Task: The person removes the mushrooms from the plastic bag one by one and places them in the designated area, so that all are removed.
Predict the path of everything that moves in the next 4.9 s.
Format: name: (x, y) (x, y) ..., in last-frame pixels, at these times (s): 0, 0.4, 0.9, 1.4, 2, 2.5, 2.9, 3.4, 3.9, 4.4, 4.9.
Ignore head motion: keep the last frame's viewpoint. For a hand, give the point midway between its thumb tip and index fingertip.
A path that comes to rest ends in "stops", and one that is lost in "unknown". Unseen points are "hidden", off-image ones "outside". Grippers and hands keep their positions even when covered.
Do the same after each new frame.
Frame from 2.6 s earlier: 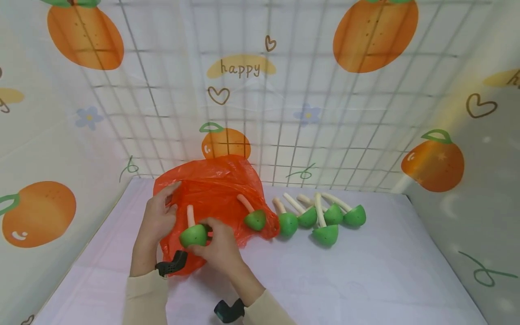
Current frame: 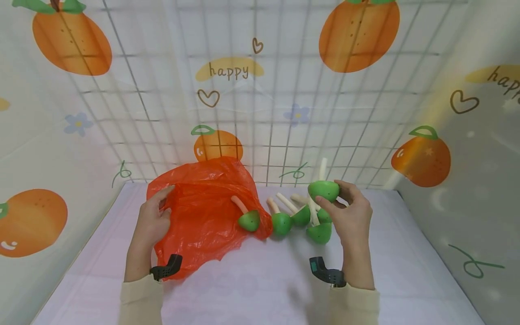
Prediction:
green-capped toy mushroom: (323, 186) (346, 191) (359, 199) (370, 210) (368, 222) (364, 227) stops
right hand: (339, 188) (361, 192) (375, 199) (385, 209) (386, 219) (382, 222) (381, 223) (381, 220) (383, 216) (368, 201) (321, 189)

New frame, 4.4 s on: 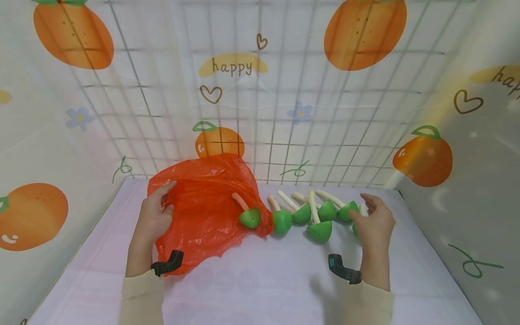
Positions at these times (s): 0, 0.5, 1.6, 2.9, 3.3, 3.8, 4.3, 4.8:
right hand: (370, 200) (323, 187) (272, 195) (251, 210) (249, 210) (248, 211) (252, 214) (252, 213)

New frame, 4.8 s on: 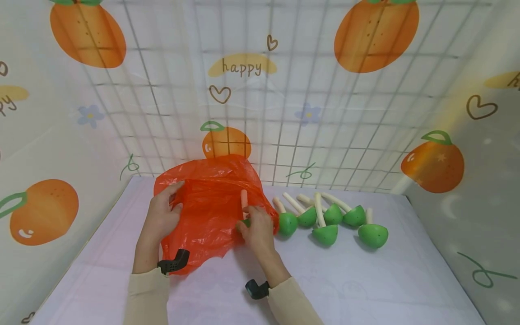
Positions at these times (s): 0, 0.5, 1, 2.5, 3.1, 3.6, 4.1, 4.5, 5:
green-capped toy mushroom: (245, 216) (243, 214) (242, 220) (242, 223) (263, 220) (296, 213) (327, 213) (343, 218) (353, 221)
right hand: (257, 214) (255, 213) (256, 214) (258, 217) (278, 215) (310, 209) (341, 208) (356, 211) (366, 216)

